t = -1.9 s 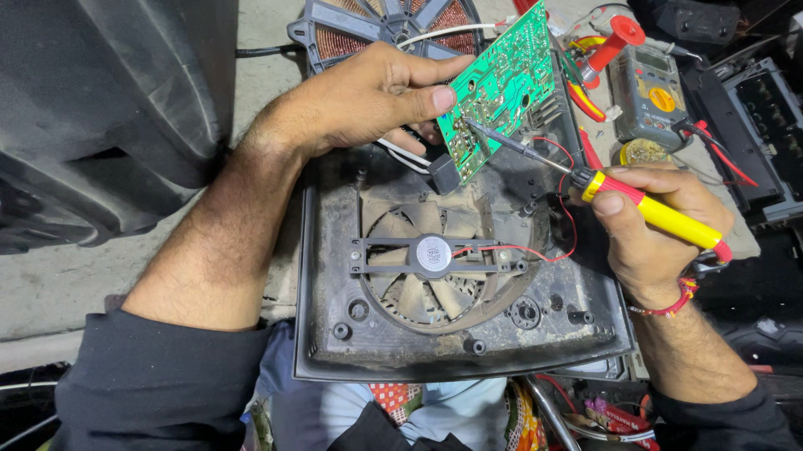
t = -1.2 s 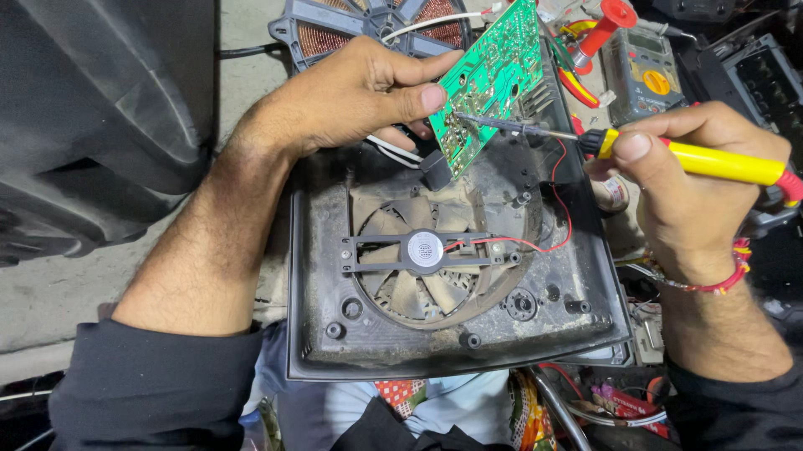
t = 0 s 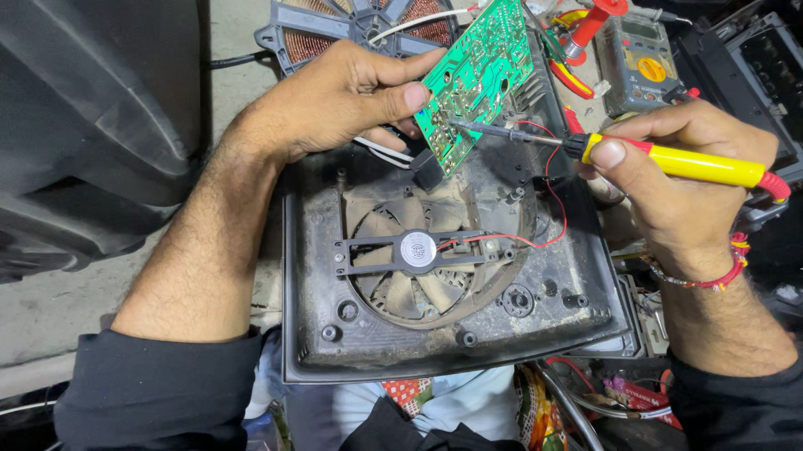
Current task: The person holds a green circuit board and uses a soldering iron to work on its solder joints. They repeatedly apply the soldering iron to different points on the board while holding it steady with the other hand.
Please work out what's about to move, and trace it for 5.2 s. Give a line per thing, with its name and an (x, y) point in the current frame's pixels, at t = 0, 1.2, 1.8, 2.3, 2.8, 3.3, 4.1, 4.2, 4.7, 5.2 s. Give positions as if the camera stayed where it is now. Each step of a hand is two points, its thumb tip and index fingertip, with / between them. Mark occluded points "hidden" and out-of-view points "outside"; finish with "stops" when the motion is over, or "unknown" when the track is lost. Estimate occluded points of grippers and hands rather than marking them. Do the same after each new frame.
yellow and red soldering iron: (609, 150) (727, 225) (693, 185) (585, 159) (583, 162) (580, 176) (585, 169) stops
left hand: (422, 96)/(447, 61) (417, 71)/(438, 55) (420, 80)/(439, 62) (420, 86)/(440, 64) (425, 91)/(446, 66) (426, 93)/(448, 67) (432, 95)/(448, 65) stops
right hand: (609, 139)/(618, 143) (762, 234)/(745, 234) (737, 208)/(705, 199) (604, 143)/(602, 153) (597, 148)/(597, 157) (578, 165)/(600, 167) (601, 152)/(600, 161) stops

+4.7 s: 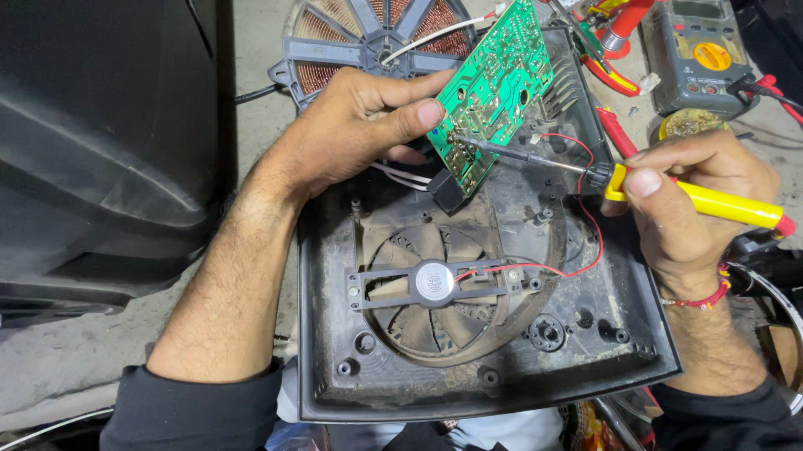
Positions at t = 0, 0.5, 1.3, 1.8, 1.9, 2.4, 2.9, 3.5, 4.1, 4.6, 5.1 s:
green circuit board: (489, 94) (493, 97) (492, 94) (482, 97) (481, 97) (482, 96) (480, 94) (479, 96) (477, 95) (473, 94) (469, 93)
yellow and red soldering iron: (622, 183) (620, 182) (624, 189) (610, 209) (610, 209) (609, 207) (605, 205) (606, 206) (601, 207) (566, 217) (561, 215)
left hand: (439, 112)/(461, 76) (439, 115)/(459, 77) (435, 113)/(456, 76) (425, 108)/(456, 87) (424, 108)/(455, 87) (423, 108)/(452, 105) (422, 106)/(450, 96) (422, 108)/(451, 94) (420, 104)/(449, 91) (410, 104)/(442, 78) (400, 113)/(440, 89)
right hand: (645, 167)/(644, 174) (641, 164)/(639, 172) (646, 177)/(643, 180) (602, 218)/(634, 195) (598, 216)/(631, 195) (595, 211)/(629, 190) (592, 213)/(624, 192) (589, 215)/(623, 194) (582, 217)/(617, 197) (561, 229)/(566, 221) (559, 229)/(562, 219)

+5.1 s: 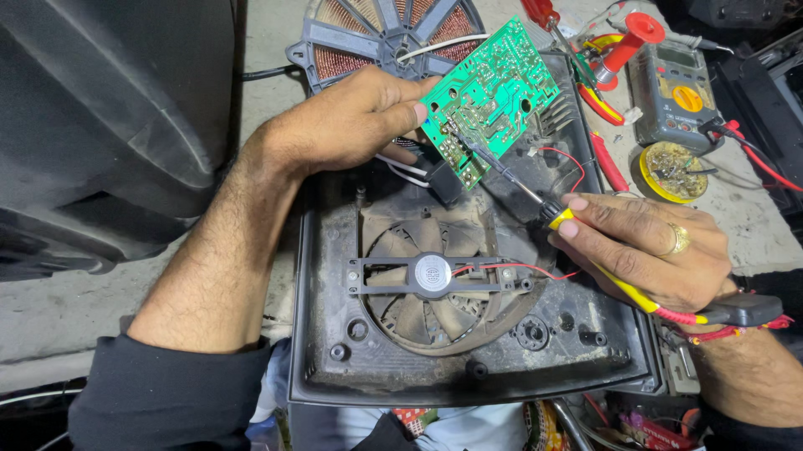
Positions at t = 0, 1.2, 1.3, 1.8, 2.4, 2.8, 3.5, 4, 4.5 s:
yellow and red soldering iron: (565, 220) (619, 220) (644, 207) (619, 184) (617, 182) (621, 172) (639, 148) (638, 150) (652, 151)
left hand: (424, 113)/(461, 96) (433, 112)/(464, 82) (435, 114)/(466, 82) (444, 119)/(474, 81) stops
right hand: (560, 234)/(567, 223) (609, 222)/(638, 195) (646, 203)/(661, 189) (652, 168)/(631, 189) (649, 166)/(634, 191) (660, 155)/(639, 185) (673, 115)/(652, 158) (673, 117)/(651, 155) (691, 116)/(676, 167)

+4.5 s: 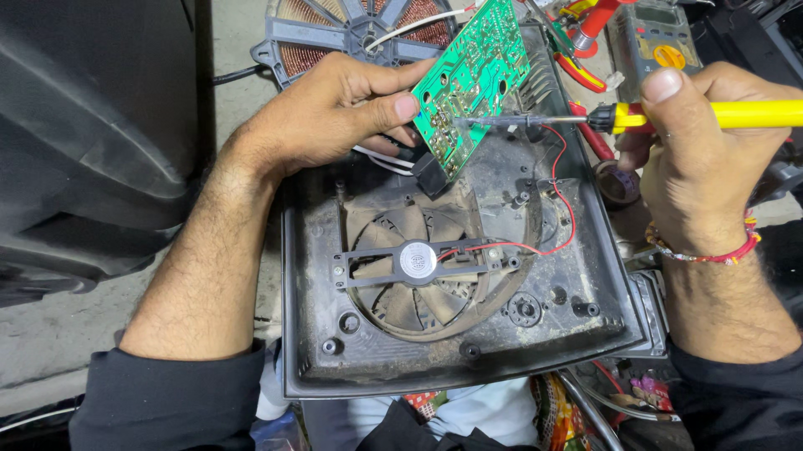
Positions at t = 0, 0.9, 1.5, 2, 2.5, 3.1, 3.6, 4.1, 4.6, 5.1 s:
yellow and red soldering iron: (630, 118) (793, 222) (755, 194) (594, 154) (585, 154) (593, 151) (585, 159) (588, 159) (589, 164) (594, 166)
left hand: (413, 108)/(439, 62) (413, 79)/(432, 58) (394, 71)/(425, 65) (404, 86)/(435, 70) (408, 91)/(436, 69) (411, 94)/(437, 72) stops
right hand: (667, 76)/(656, 133) outside (793, 196)/(754, 212) (619, 128)/(609, 160) (613, 128)/(603, 160) (609, 124)/(608, 155) (599, 136)/(603, 157) (604, 134)/(603, 156) (606, 136)/(605, 158) (615, 138)/(614, 163)

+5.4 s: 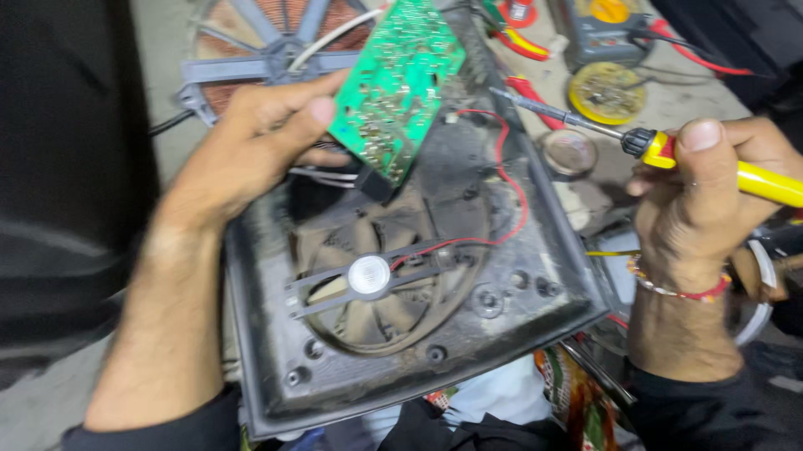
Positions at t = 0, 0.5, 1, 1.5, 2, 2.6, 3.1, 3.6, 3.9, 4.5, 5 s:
green circuit board: (399, 88) (406, 65) (386, 93) (386, 92) (388, 87) (392, 86) (390, 81) (389, 87) stops
yellow and red soldering iron: (655, 148) (699, 209) (609, 141) (531, 165) (515, 154) (515, 164) (510, 166) (514, 173) (513, 171) stops
left hand: (329, 111)/(358, 73) (331, 86)/(357, 78) (315, 115)/(335, 108) (318, 117)/(338, 97) (322, 114)/(336, 92) (325, 115)/(338, 94) (319, 110)/(345, 90) (317, 111)/(346, 92) (321, 115)/(344, 91) (325, 117)/(331, 69) (318, 124)/(349, 96)
right hand: (709, 134)/(680, 165) (710, 217)/(723, 211) (676, 155)/(641, 145) (549, 146)/(546, 150) (530, 143)/(529, 152) (507, 151)/(518, 146) (500, 153)/(514, 142) (508, 156)/(518, 151) (506, 156)/(517, 150) (511, 156)/(519, 152) (514, 152)/(520, 154)

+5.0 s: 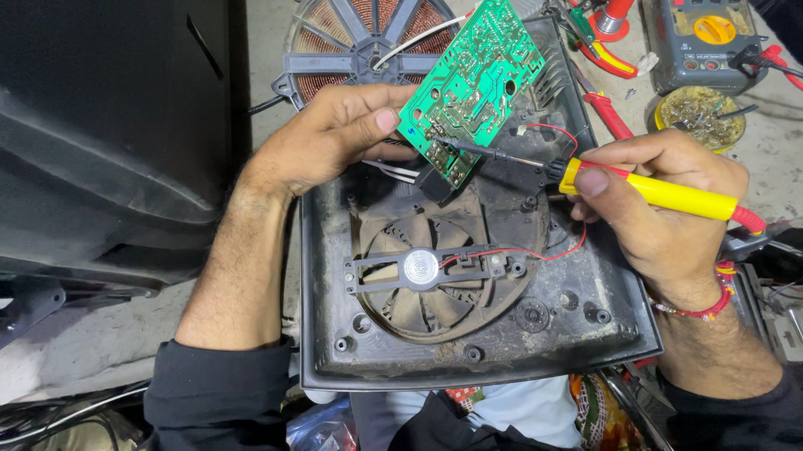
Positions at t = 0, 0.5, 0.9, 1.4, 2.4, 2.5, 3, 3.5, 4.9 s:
yellow and red soldering iron: (592, 180) (604, 185) (597, 184) (589, 183) (596, 192) (592, 192) (591, 191) (584, 206) (589, 204)
left hand: (397, 118)/(430, 93) (400, 149)/(432, 92) (414, 149)/(437, 78) (413, 149)/(444, 81) (413, 145)/(441, 102) (411, 148)/(441, 104) (411, 152)/(445, 109) (407, 151)/(447, 85) (410, 159)/(446, 84)
right hand: (592, 165)/(598, 168) (610, 165)/(613, 170) (601, 165)/(605, 170) (588, 170)/(598, 170) (600, 177)/(604, 176) (592, 173)/(599, 176) (592, 176)/(600, 171) (569, 192)/(598, 182) (579, 184)/(597, 180)

